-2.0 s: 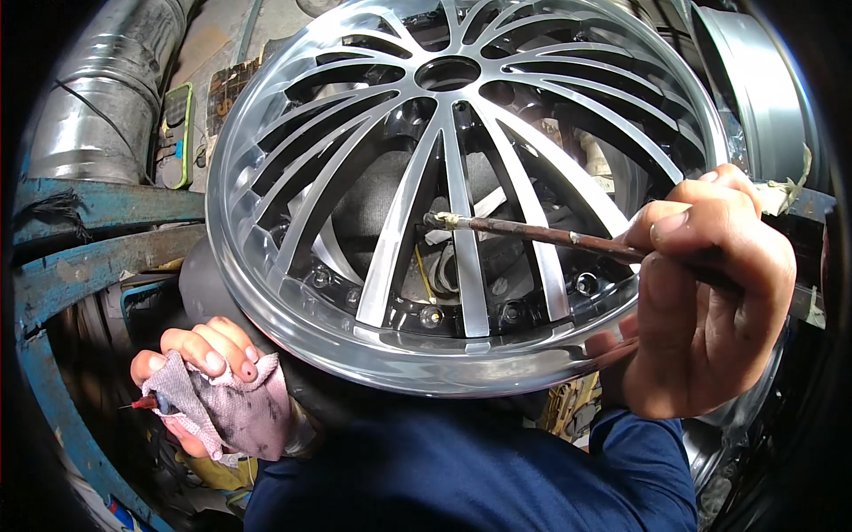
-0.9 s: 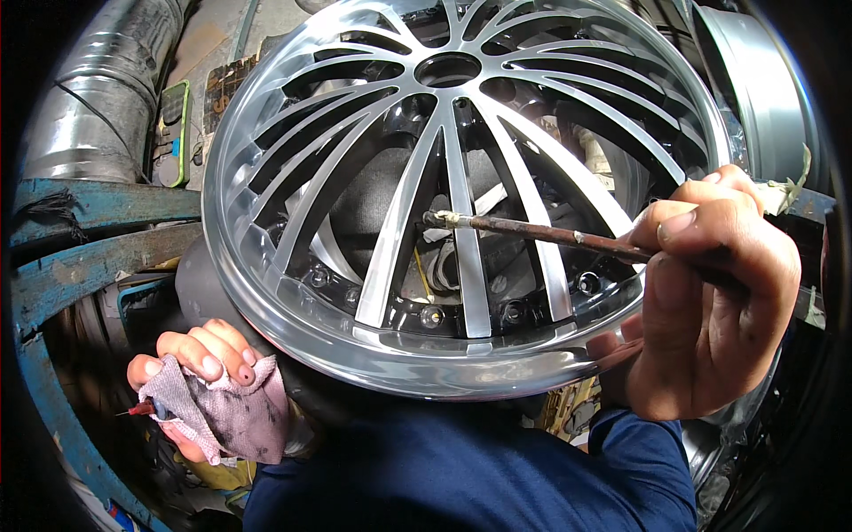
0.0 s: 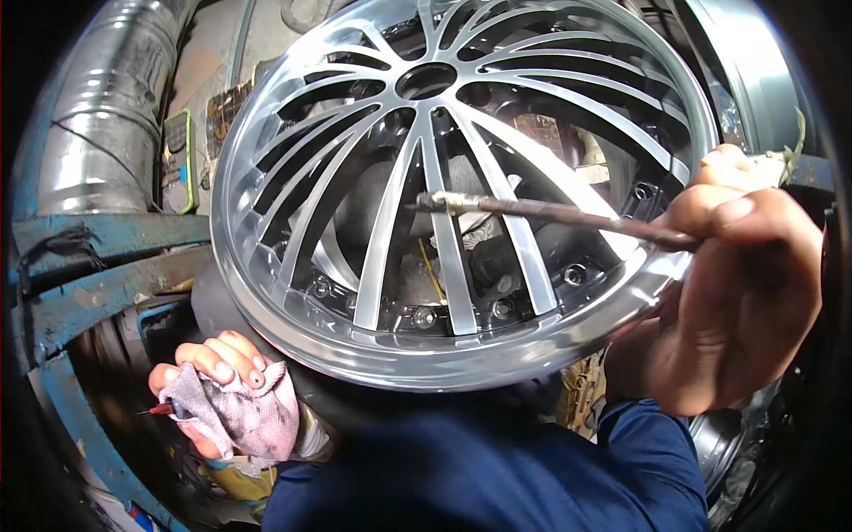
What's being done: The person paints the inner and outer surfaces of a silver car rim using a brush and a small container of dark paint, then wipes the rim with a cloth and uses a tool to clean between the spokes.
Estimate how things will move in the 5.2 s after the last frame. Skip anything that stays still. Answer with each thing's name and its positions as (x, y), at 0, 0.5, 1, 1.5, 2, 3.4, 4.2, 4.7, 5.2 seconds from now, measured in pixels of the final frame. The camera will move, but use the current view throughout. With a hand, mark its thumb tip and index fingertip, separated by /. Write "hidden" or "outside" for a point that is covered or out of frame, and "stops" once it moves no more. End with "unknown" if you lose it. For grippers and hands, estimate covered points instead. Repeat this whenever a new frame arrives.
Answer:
silver multi-spoke car rim: (450, 170) (450, 170) (450, 170) (450, 170) (450, 170) (463, 166) (474, 182) (458, 182) (386, 113)
thin brown paintbrush: (592, 221) (762, 222) hidden hidden hidden hidden hidden hidden hidden
pink cloth with small needle-tip paint bottle: (229, 410) (230, 400) (241, 388) (241, 388) (181, 372) (142, 176) (260, 120) (242, 113) (169, 75)
left hand: (192, 446)/(181, 375) (185, 418)/(177, 353) (196, 415)/(176, 350) (190, 410)/(187, 354) (118, 359)/(115, 336) (121, 150)/(148, 133) (242, 99)/(247, 97) (238, 79)/(223, 77) (168, 46)/(149, 53)
right hand: (731, 266)/(746, 194) (750, 275)/(758, 253) (569, 299)/(562, 296) (523, 298)/(521, 297) (505, 300)/(508, 294) (692, 223)/(651, 175) (690, 164)/(647, 126) (682, 159)/(654, 140) (603, 78)/(556, 61)

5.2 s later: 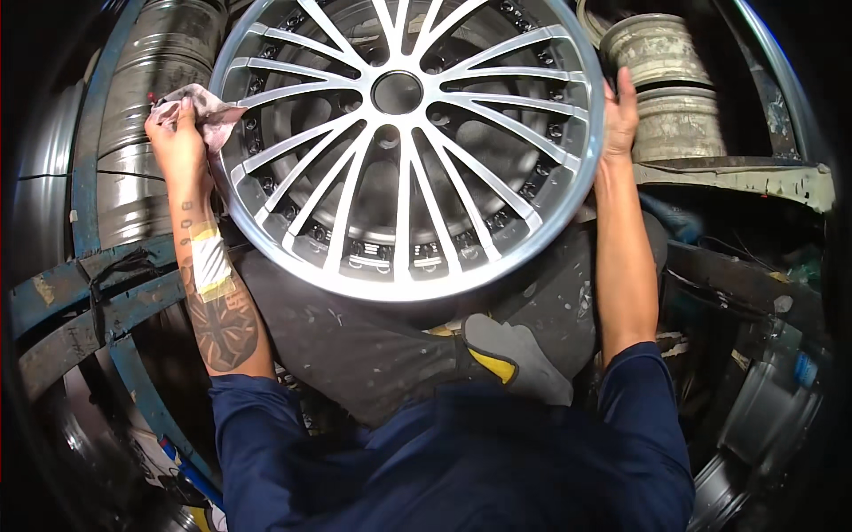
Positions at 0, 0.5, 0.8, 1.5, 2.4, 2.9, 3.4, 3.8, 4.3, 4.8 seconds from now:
silver multi-spoke car rim: (402, 126) (426, 120) (417, 122) stops
pink cloth with small needle-tip paint bottle: (198, 114) (240, 91) (220, 104) (168, 111) (154, 148) (145, 153) (143, 155) (155, 143) (154, 146) (174, 131)
left hand: (190, 93)/(176, 98) (236, 78)/(218, 81) (205, 89)/(192, 101) (155, 95)/(165, 88) (134, 147)/(142, 134) (123, 158)/(133, 138) (124, 157)/(135, 136) (137, 145)/(149, 126) (138, 145)/(153, 124) (154, 132)/(167, 114)
right hand: (629, 74)/(575, 57) (604, 78)/(577, 74) (597, 84)/(601, 58) (472, 142)/(459, 102) (414, 145)/(397, 128) (315, 180)/(300, 155) (305, 180)/(293, 161) (305, 187)/(298, 164) (373, 126)/(354, 102) (428, 129)/(428, 110)

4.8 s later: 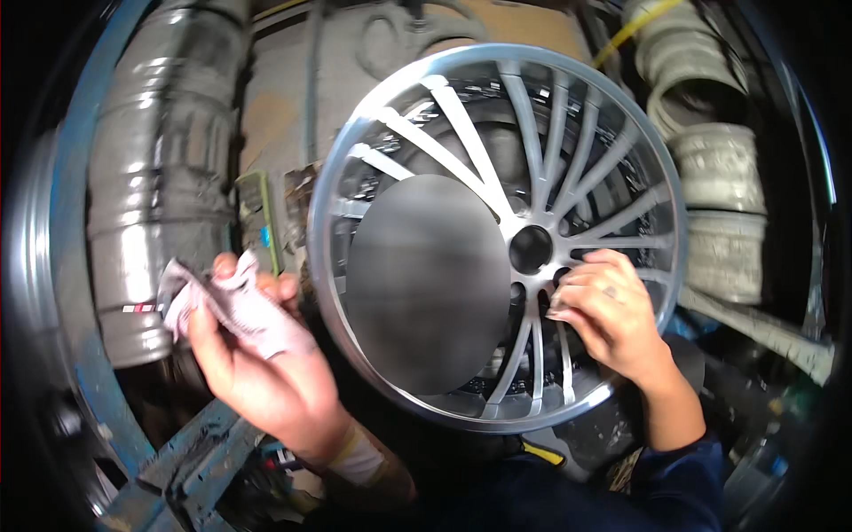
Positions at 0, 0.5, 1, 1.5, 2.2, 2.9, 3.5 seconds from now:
pink cloth with small needle-tip paint bottle: (224, 301) (224, 333) (236, 331) (236, 320) (215, 341) (252, 339) (247, 351)
left hand: (191, 303)/(202, 266) (195, 322)/(206, 275) (200, 327)/(210, 287) (207, 319)/(218, 279) (199, 331)/(196, 306) (232, 327)/(233, 301) (226, 336)/(234, 316)
right hand: (557, 312)/(565, 297) (525, 379)/(536, 364) (545, 388)/(550, 376) (553, 397)/(549, 384) (542, 457)/(558, 443) (534, 477)/(534, 465) (548, 453)/(553, 442)

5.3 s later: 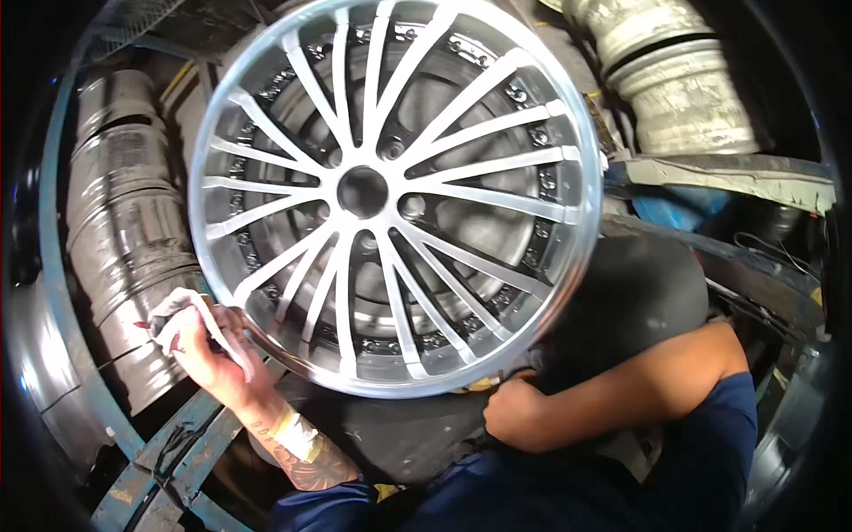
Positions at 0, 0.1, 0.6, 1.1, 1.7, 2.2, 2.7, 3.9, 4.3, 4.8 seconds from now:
pink cloth with small needle-tip paint bottle: (200, 327) (189, 332) (145, 305) (251, 326) (110, 374) (141, 358) (147, 388) stops
red air blow gun: hidden hidden (636, 350) (600, 317) (625, 298) (696, 233) (602, 94) (319, 225) (374, 331) (335, 292)
left hand: (185, 318)/(190, 309) (185, 324)/(189, 313) (164, 279)/(138, 274) (284, 296)/(263, 305) (102, 363)/(109, 361) (120, 354)/(131, 346) (125, 382)/(131, 376) (125, 397)/(131, 391) (123, 396)/(128, 388) (124, 389)/(132, 384)
right hand: (515, 423)/(515, 416) (513, 424)/(513, 417) (497, 432)/(494, 417) (600, 327)/(600, 326) (616, 325)/(614, 314) (689, 256)/(707, 228) (581, 137)/(606, 98) (301, 297)/(318, 253) (362, 391)/(380, 359) (323, 359)/(347, 313)

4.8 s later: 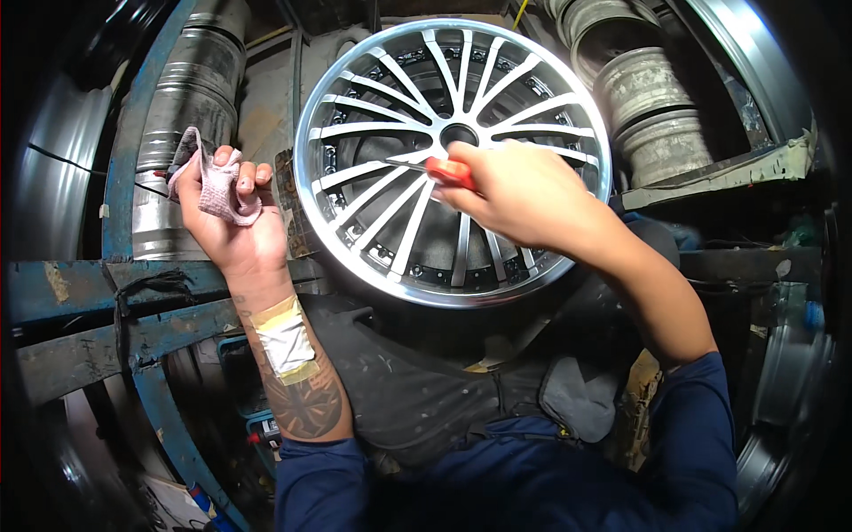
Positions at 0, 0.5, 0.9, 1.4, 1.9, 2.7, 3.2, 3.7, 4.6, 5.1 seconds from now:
pink cloth with small needle-tip paint bottle: (213, 180) (214, 173) (212, 182) (223, 178) (225, 180) (236, 205) (275, 172) (264, 113) (288, 124) (289, 127)
red air blow gun: (449, 172) (389, 138) (521, 200) (578, 272) (554, 285) (588, 343) (618, 338) (643, 320) (638, 295) (622, 287)
left hand: (191, 158)/(206, 158) (194, 153)/(207, 149) (186, 155)/(207, 152) (200, 152)/(220, 151) (199, 154)/(219, 156) (209, 174)/(238, 155) (248, 134)/(280, 117) (250, 90)/(272, 83) (273, 109)/(296, 104) (275, 108)/(295, 100)
right hand: (446, 191)/(466, 174) (388, 153)/(407, 138) (509, 222)/(525, 205) (565, 295)/(566, 268) (535, 302)/(540, 282) (568, 358)/(573, 336) (602, 343)/(607, 327) (626, 321)/(629, 314) (631, 292)/(621, 286) (615, 283)/(606, 274)

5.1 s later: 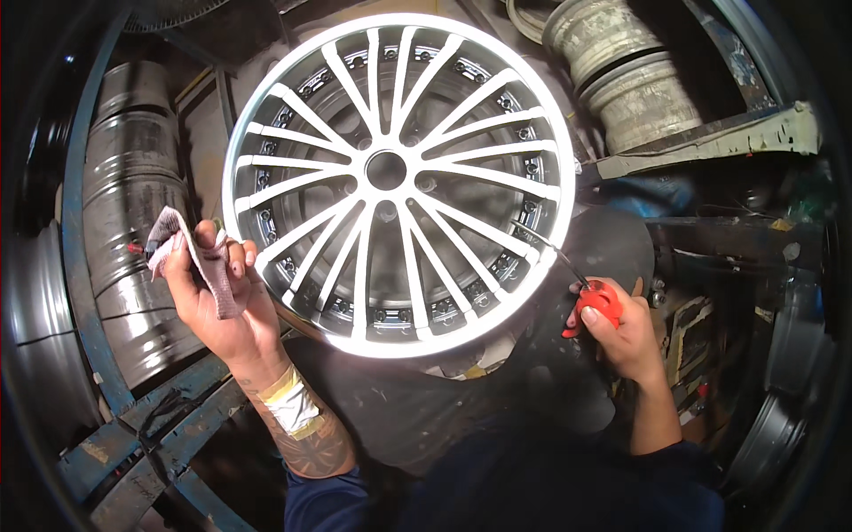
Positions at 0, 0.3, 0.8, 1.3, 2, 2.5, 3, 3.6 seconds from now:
silver multi-spoke car rim: (397, 184) (397, 184) (397, 184) (397, 184) (404, 186) (401, 170) (374, 192) (387, 179)
pink cloth with small needle-tip paint bottle: (194, 258) (197, 256) (186, 284) (264, 218) (194, 219) (207, 227) (182, 216) (206, 217)
red air blow gun: (598, 303) (603, 302) (613, 293) (680, 308) hidden hidden hidden hidden
left hand: (173, 247)/(188, 228) (179, 248)/(194, 230) (172, 272)/(183, 264) (259, 194)/(252, 176) (159, 191)/(184, 180) (179, 219)/(187, 212) (147, 208)/(164, 198) (177, 207)/(188, 200)
right hand: (588, 304)/(580, 287) (593, 307)/(587, 286) (604, 293)/(594, 278) (694, 284)/(673, 284) (666, 266)/(666, 261) (561, 163)/(573, 150) (552, 170)/(544, 160) (559, 154)/(552, 145)

